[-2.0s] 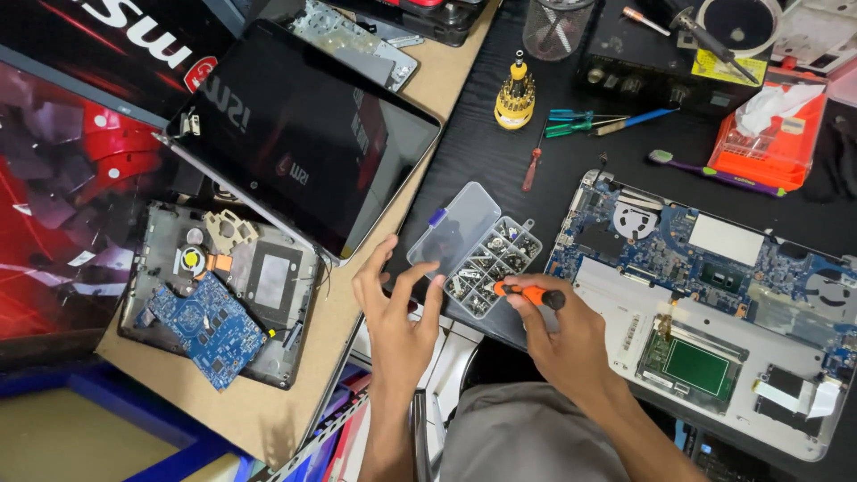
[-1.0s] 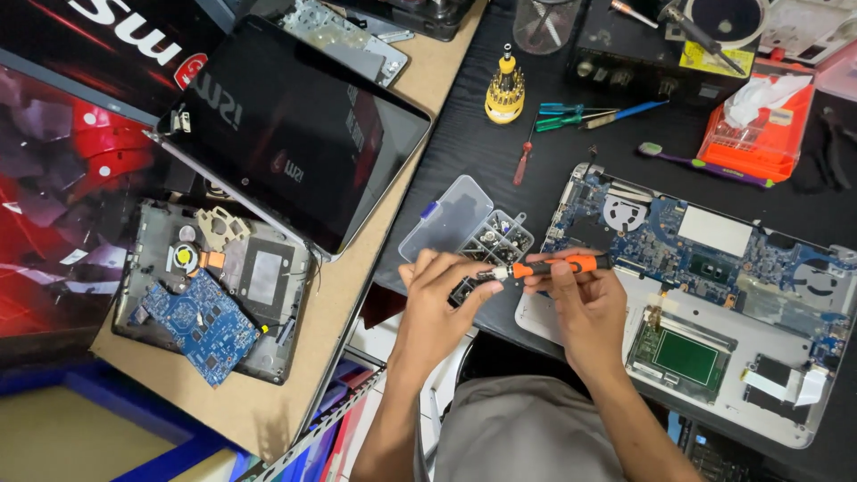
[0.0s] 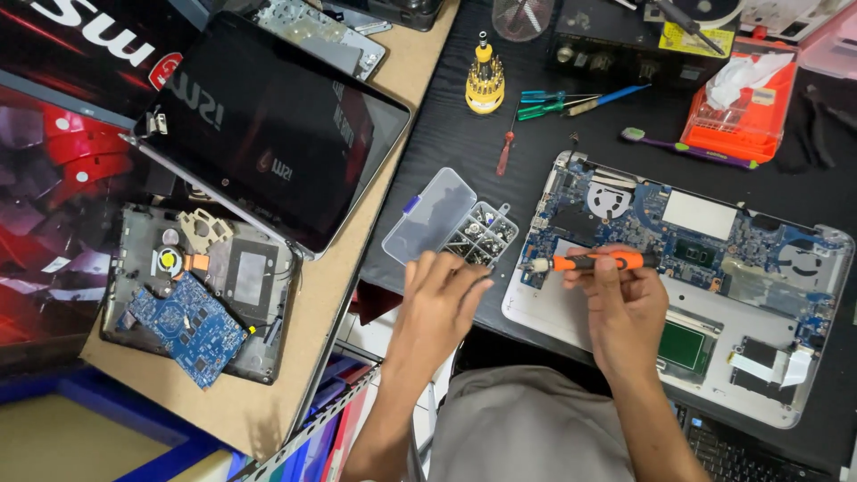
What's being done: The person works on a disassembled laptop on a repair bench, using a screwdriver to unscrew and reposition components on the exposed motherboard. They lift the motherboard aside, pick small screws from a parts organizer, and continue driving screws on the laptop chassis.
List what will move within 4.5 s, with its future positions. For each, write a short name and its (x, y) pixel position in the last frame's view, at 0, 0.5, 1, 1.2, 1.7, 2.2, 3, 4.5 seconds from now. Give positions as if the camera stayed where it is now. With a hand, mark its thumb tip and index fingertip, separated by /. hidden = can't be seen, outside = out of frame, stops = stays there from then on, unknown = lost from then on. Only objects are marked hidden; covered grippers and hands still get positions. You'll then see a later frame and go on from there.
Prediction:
orange and black screwdriver: (592, 262) (625, 280) (639, 285) (643, 292) (672, 308) (655, 303) (660, 307) (673, 320)
left hand: (494, 284)/(489, 277) (472, 282)/(498, 284) (482, 284)/(478, 278) (579, 343)/(569, 294) (601, 314)/(592, 299) (589, 306)/(597, 294) (470, 280)/(481, 277) (530, 300)/(553, 305)
right hand: (603, 256)/(596, 251) (652, 277)/(635, 271) (663, 276)/(646, 284) (670, 287)/(652, 285) (698, 308)/(680, 301) (681, 301)/(661, 296) (688, 303)/(667, 311) (700, 307)/(691, 325)

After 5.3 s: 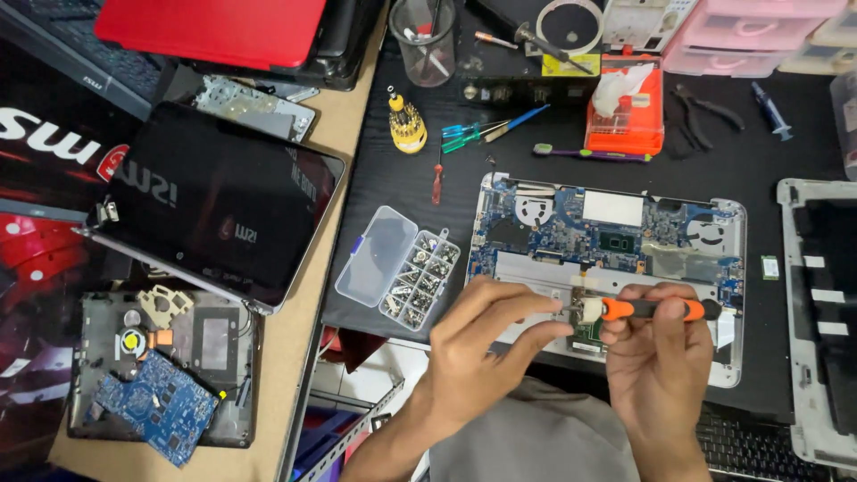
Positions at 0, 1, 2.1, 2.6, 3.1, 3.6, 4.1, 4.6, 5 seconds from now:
orange and black screwdriver: (645, 309) (738, 370) (722, 372) (625, 287) (506, 260) (491, 256) (471, 271) hidden hidden
left hand: (566, 324)/(555, 305) (620, 360)/(602, 341) (603, 328)/(596, 325) (485, 268)/(482, 255) (461, 342)/(480, 308) (478, 340)/(486, 297) (479, 338)/(488, 301) (477, 340)/(488, 305) (476, 346)/(490, 329)
right hand: (674, 305)/(652, 298) (785, 380)/(752, 351) (733, 371)/(734, 364) (616, 285)/(611, 277) (498, 266)/(497, 268) (483, 266)/(484, 261) (466, 284)/(470, 271) (513, 271)/(459, 271) (467, 274)/(464, 287)

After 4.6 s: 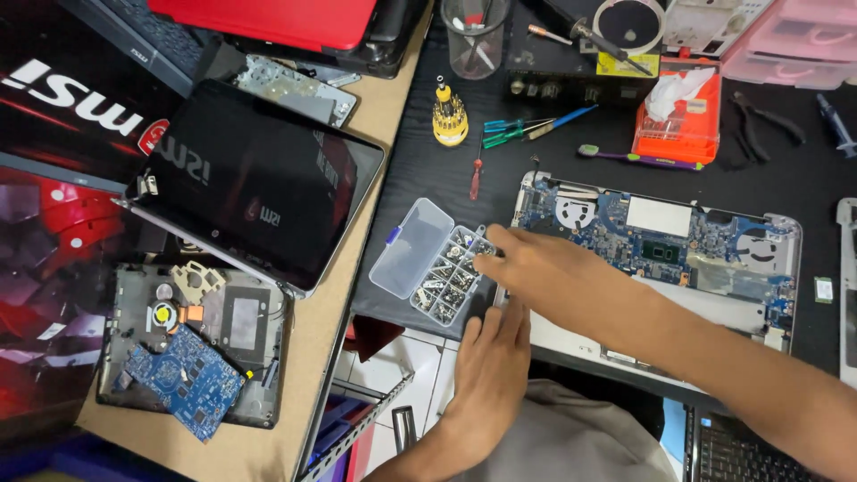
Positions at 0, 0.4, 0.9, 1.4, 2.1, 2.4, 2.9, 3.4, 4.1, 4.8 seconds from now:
left hand: (507, 343)/(520, 308) (504, 348)/(520, 332) (504, 349)/(517, 349) (505, 353)/(517, 350) (505, 351)/(517, 340) (507, 352)/(516, 348) (506, 349)/(517, 336) (505, 355)/(521, 346) (504, 362)/(517, 348) (506, 349)/(516, 337)
right hand: (551, 275)/(496, 271) (505, 275)/(501, 287) (512, 275)/(500, 285) (519, 291)/(491, 290) (517, 289)/(498, 295) (523, 280)/(509, 295) (524, 277)/(508, 290) (514, 283)/(499, 300) (511, 283)/(500, 295) (516, 276)/(504, 292)

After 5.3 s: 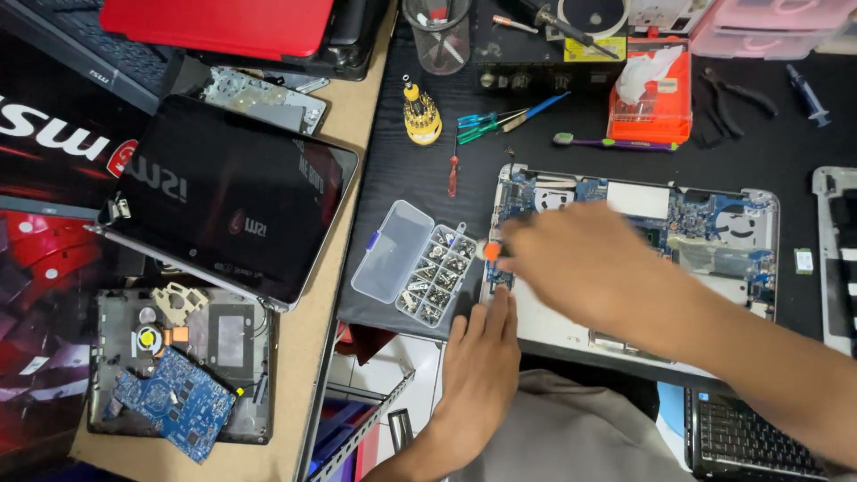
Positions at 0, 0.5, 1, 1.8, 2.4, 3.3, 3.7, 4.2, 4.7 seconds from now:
orange and black screwdriver: (497, 250) (684, 329) (689, 375) (701, 384) (583, 346) (507, 327) (475, 312) (450, 316) (490, 305)
left hand: (499, 340)/(506, 294) (522, 291)/(498, 257) (516, 286)/(495, 256) (516, 302)/(492, 276) (401, 322)/(413, 298) (429, 344)/(430, 296) (431, 346)/(429, 296) (430, 361)/(428, 305) (432, 351)/(428, 294)
right hand: (502, 263)/(534, 257) (693, 341)/(688, 350) (673, 388)/(689, 385) (694, 392)/(708, 383) (574, 346)/(582, 329) (500, 330)/(502, 309) (470, 323)/(468, 296) (451, 331)/(438, 303) (483, 315)/(483, 295)

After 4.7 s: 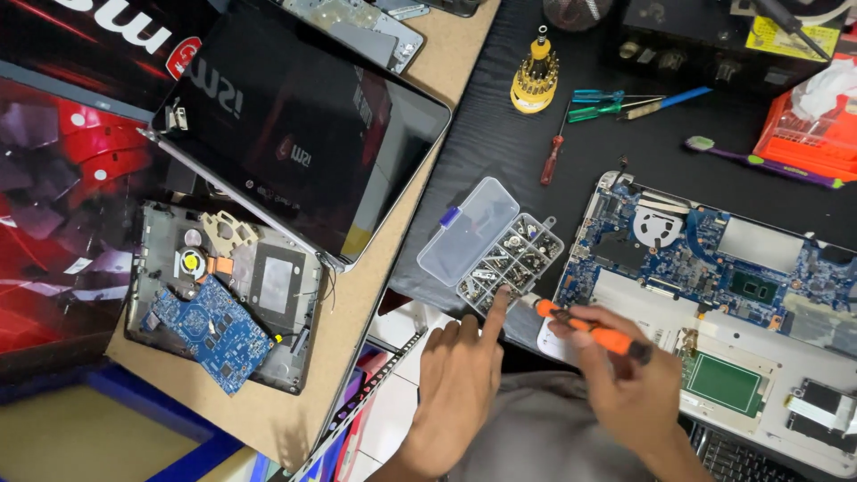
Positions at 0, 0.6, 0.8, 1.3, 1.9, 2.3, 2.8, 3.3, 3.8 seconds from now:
orange and black screwdriver: (587, 328) (647, 333) (655, 336) (639, 330) (626, 323) (624, 320) (630, 325) (625, 327) (608, 320)
left hand: (490, 348)/(503, 289) (562, 338)/(554, 297) (565, 336)/(562, 301) (545, 330)/(546, 308) (525, 319)/(527, 301) (528, 316)/(520, 290) (544, 323)/(535, 302) (515, 317)/(517, 306) (506, 307)/(513, 302)
right hand: (578, 338)/(578, 313) (661, 339)/(635, 322) (667, 345)/(642, 322) (650, 339)/(623, 322) (635, 330)/(610, 310) (631, 327)/(607, 308) (639, 333)/(613, 313) (625, 332)/(607, 319) (610, 325)/(591, 315)

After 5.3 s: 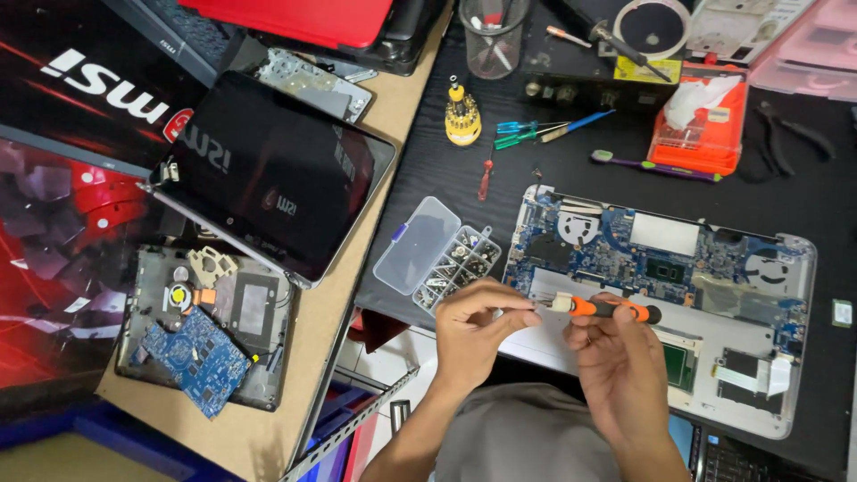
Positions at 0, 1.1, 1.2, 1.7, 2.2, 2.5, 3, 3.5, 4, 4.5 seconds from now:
orange and black screwdriver: (603, 309) (660, 316) (661, 316) (702, 358) (704, 367) (730, 270) (602, 178) (572, 178) (553, 174) hidden
left hand: (539, 315)/(530, 306) (617, 308)/(614, 287) (615, 308)/(619, 290) (618, 319)/(615, 316) (626, 351)/(631, 307) (571, 273)/(570, 250) (582, 252)/(557, 219) stops
right hand: (624, 310)/(594, 301) (687, 312)/(671, 329) (690, 312)/(666, 330) (726, 361)/(689, 344) (721, 368)/(694, 380) (739, 267)/(718, 263) (595, 176)/(596, 179) (560, 184)/(565, 172) (548, 182)/(537, 157) (570, 189)/(552, 189)

